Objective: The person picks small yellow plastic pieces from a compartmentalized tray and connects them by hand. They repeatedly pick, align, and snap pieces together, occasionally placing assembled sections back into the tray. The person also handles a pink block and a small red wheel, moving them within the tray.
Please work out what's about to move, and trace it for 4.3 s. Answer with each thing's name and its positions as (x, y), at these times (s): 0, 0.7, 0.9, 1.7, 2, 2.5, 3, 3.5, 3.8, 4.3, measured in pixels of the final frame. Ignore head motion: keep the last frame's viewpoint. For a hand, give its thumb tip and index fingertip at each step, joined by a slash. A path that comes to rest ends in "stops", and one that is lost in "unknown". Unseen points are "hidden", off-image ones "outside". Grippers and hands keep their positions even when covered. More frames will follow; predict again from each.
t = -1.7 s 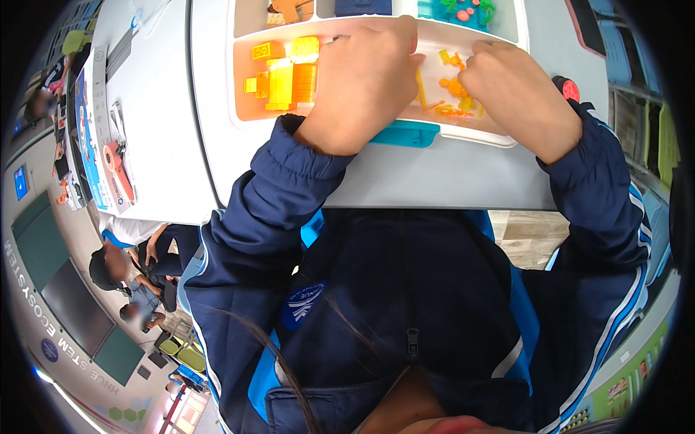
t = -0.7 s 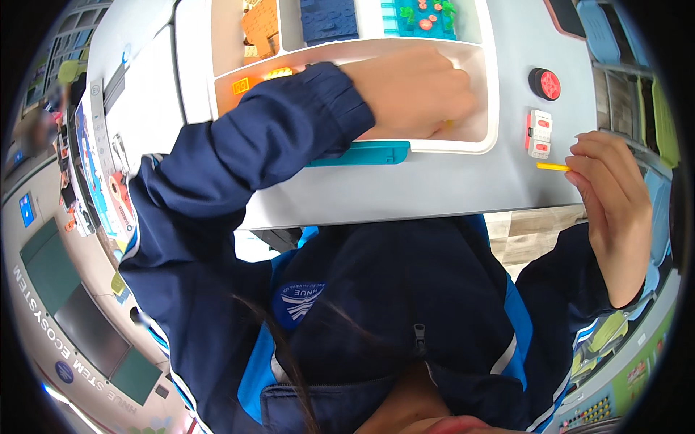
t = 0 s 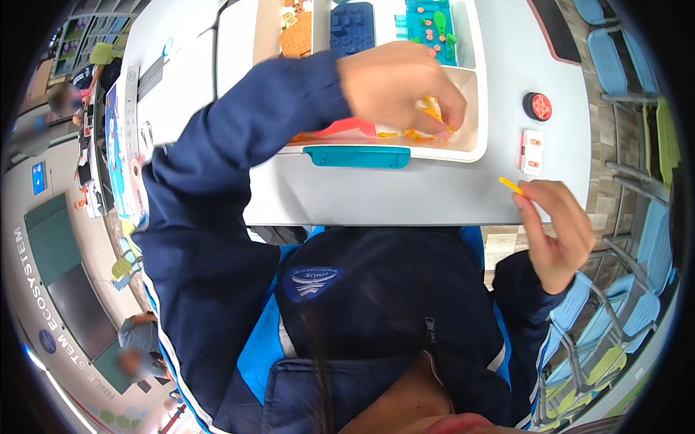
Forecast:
long yellow rod: (511, 186) (432, 244) (427, 248) (366, 102) (397, 120) stops
translucent yellow ridged stick: (432, 111) (333, 216) (341, 239) hidden hidden (354, 90) (350, 106) (340, 104) (354, 129) (362, 132)
small yellow connector: hidden hidden hidden hidden hidden hidden hidden hidden (413, 115) (391, 106)
left hand: (439, 130)/(445, 123) (396, 244)/(400, 227) (377, 235)/(398, 238) (338, 82)/(359, 79) (373, 108)/(387, 97) (371, 108)/(398, 74) (348, 97)/(365, 65) (328, 78)/(361, 59) (351, 107)/(382, 107) (362, 105)/(393, 130)
right hand: (521, 195)/(530, 185) (450, 252)/(454, 247) (446, 258)/(445, 256) (485, 180)/(506, 142) (482, 177)/(494, 153) (491, 164)/(494, 137) (454, 132)/(448, 126) (432, 127)/(436, 121) (421, 113)/(416, 101) (402, 115)/(398, 97)

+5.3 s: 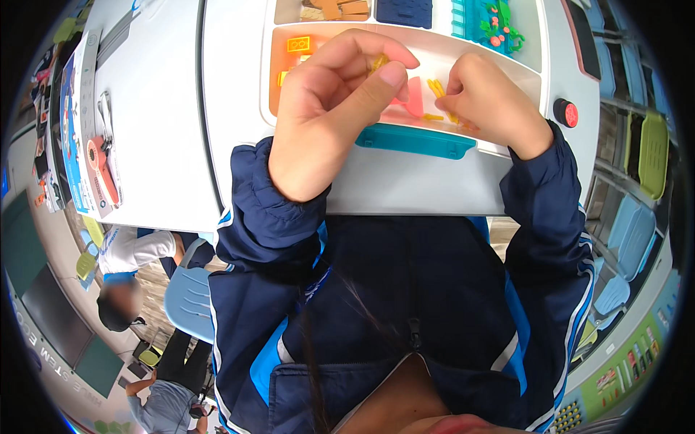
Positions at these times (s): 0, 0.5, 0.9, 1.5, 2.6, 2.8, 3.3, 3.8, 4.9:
long yellow rod: (433, 89) (477, 90) (483, 134) (494, 182) (426, 111) (416, 100) (427, 120) (460, 154) (430, 148)
long yellow rod: (440, 89) (485, 92) (494, 142) (504, 193) (437, 111) (427, 99) (437, 121) (468, 160) (438, 159)
translucent yellow ridged stick: (379, 65) (381, 89) (422, 147) (434, 206) (381, 152) (373, 141) (377, 154) (404, 180) (376, 181)
small yellow connector: hidden hidden (505, 125) (517, 170) (446, 98) (434, 85) (445, 109) (475, 152) (450, 148)
small yellow connector: hidden hidden hidden hidden hidden hidden hidden (480, 139) (450, 133)
left hand: (399, 74)/(413, 61) (436, 92)/(434, 72) (476, 166)/(472, 146) (488, 204)/(485, 191) (419, 122)/(430, 119) (410, 111)/(422, 107) (419, 129)/(432, 139) (449, 163)/(456, 184) (420, 163)/(424, 185)
right hand: (444, 93)/(462, 94) (482, 103)/(479, 97) (512, 156)/(515, 136) (520, 176)/(530, 151) (476, 114)/(476, 103) (480, 113)/(484, 109) (495, 97)/(494, 91) (492, 142)/(484, 119) (485, 81)/(473, 71)

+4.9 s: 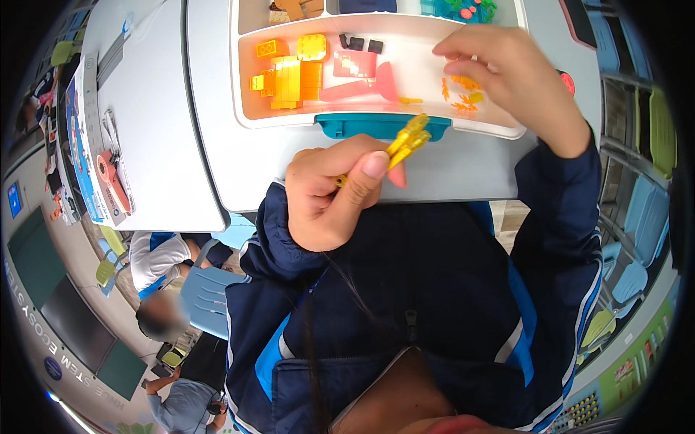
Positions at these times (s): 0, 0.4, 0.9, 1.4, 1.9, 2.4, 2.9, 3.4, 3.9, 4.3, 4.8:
long yellow rod: (400, 141) (383, 136) (437, 151) (442, 156) (448, 161) (380, 113) (387, 99) (389, 108) (415, 122) (421, 126) (426, 124)
long yellow rod: (403, 152) (378, 148) (433, 167) (445, 172) (458, 177) (394, 113) (394, 89) (391, 120) (418, 140) (421, 146) (427, 132)
translucent yellow ridged stick: (342, 181) (329, 179) (373, 187) (379, 191) (386, 194) (333, 165) (343, 153) (348, 177) (365, 190) (369, 189) (377, 186)
orange flame piece: hidden hidden (497, 88) (493, 115) (492, 125) (401, 56) (405, 40) (406, 51) (444, 75) (453, 78) (461, 78)
small yellow connector: (418, 139) (401, 133) (454, 152) (459, 157) (465, 161) (397, 109) (404, 88) (405, 104) (434, 124) (437, 129) (439, 122)
small yellow connector: (417, 124) (396, 119) (455, 134) (460, 141) (465, 148) (388, 91) (395, 72) (396, 85) (427, 102) (434, 106) (439, 106)
left hand: (383, 158)/(396, 181) (364, 154)/(384, 177) (414, 167)/(428, 193) unknown
right hand: (465, 64)/(450, 55) (455, 84)/(451, 77) (515, 84)/(488, 74) (515, 116)/(488, 106) (496, 137)/(484, 116) (470, 97)/(478, 91) (463, 85)/(460, 80) (456, 77)/(453, 66) (476, 105)/(454, 81) (473, 107)/(455, 81) (462, 121)/(460, 83)

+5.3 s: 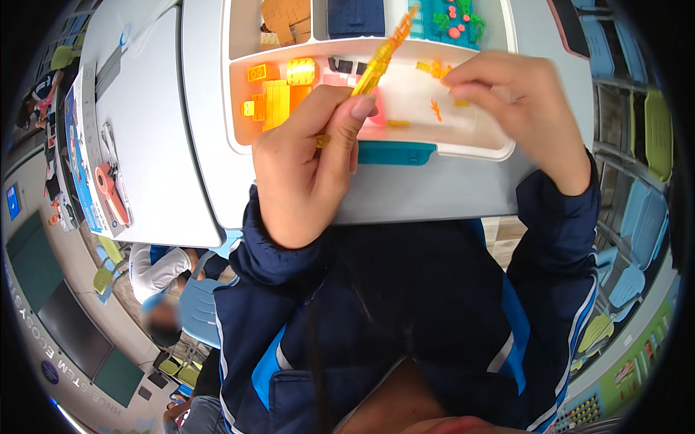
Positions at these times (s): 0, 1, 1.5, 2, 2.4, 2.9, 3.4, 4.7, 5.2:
long yellow rod: (367, 78) (434, 116) (429, 121) (446, 105) (434, 97) stops
long yellow rod: (372, 81) (436, 121) (430, 117) stops
translucent yellow ridged stick: (323, 141) hidden hidden hidden (405, 88) (372, 232) (376, 250) (398, 240) hidden
short yellow stick: (399, 124) hidden hidden hidden (420, 106) (427, 230) (438, 231) (449, 210) (449, 214)
orange flame piece: (406, 22) (460, 120) (461, 125) (471, 115) stops
orange flame piece: (402, 35) (459, 125) (469, 127) stops
orange flame piece: (435, 110) hidden hidden hidden (565, 192) (496, 222) (488, 256) hidden hidden
left hand: (364, 107)/(364, 114) (427, 116)/(420, 102) (408, 116)/(405, 110) (403, 110)/(402, 101) (406, 113)/(421, 97) (430, 252)/(429, 226) (417, 248)/(431, 226) (435, 239)/(442, 216) (440, 225)/(446, 218)
right hand: (466, 88)/(461, 82) (560, 187)/(562, 171) (559, 187)/(565, 170) (553, 190)/(560, 173) (557, 196)/(568, 177) (516, 238)/(519, 221) (497, 275)/(504, 257) (414, 228)/(421, 219) (448, 224)/(449, 219)

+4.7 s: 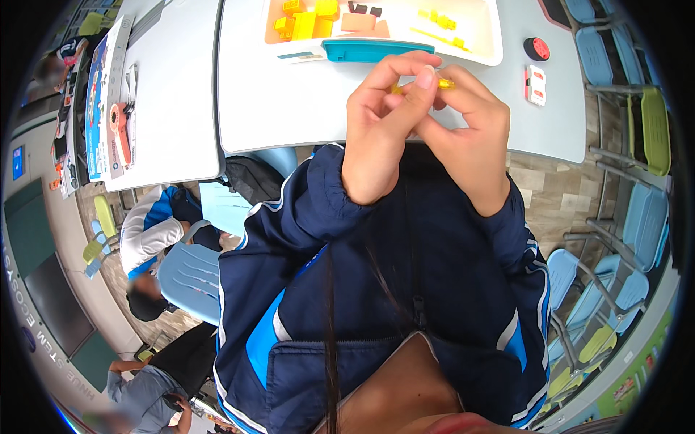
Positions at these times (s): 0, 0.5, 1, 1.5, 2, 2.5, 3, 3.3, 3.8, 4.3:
translucent yellow ridged stick: (397, 90) hidden hidden hidden hidden (381, 87) (382, 84) (382, 79) (382, 83) (386, 84)
short yellow stick: (444, 84) (446, 106) (433, 163) (424, 159) (431, 103) (430, 107) (429, 102) (427, 96) (428, 100) (433, 105)
left hand: (430, 76)/(436, 72) (437, 91)/(443, 95) (436, 135)/(438, 139) (423, 125)/(424, 126) (422, 77)/(420, 69) (422, 80)/(418, 73) (419, 77)/(415, 68) (420, 74)/(415, 62) (421, 75)/(416, 69) (429, 83)/(423, 65)
right hand: (413, 104)/(419, 92) (447, 111)/(447, 103) (447, 143)/(455, 131) (444, 131)/(449, 116) (438, 103)/(441, 64) (431, 103)/(436, 73) (441, 95)/(442, 71) (454, 91)/(458, 71) (450, 94)/(451, 79) (461, 88)/(459, 75)

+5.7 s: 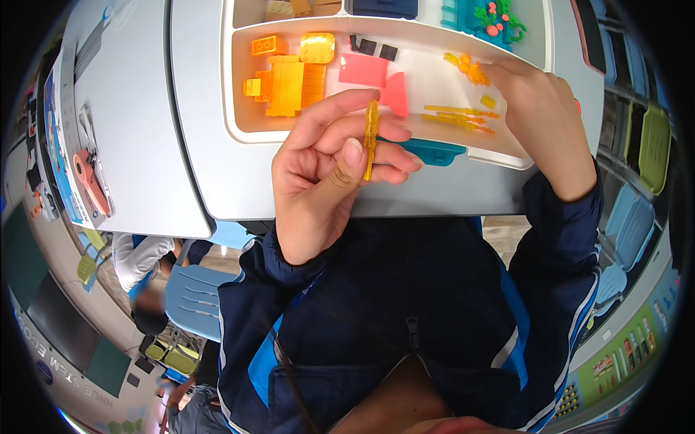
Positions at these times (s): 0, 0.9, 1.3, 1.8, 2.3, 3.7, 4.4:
translucent yellow ridged stick: (370, 139) (379, 156) (434, 164) (440, 219) (444, 206) (441, 202) (394, 174)
left hand: (354, 145)/(364, 87) (355, 150)/(382, 103) (420, 190)/(429, 143) (443, 226)/(452, 209) (442, 213)/(441, 201) (433, 207)/(443, 202) (393, 182)/(392, 176)
right hand: (514, 88)/(495, 71) (502, 87)/(511, 82) (583, 183)/(582, 170) (454, 228)/(464, 212) (464, 180)/(468, 167) (463, 209)/(462, 202) (395, 214)/(398, 201)

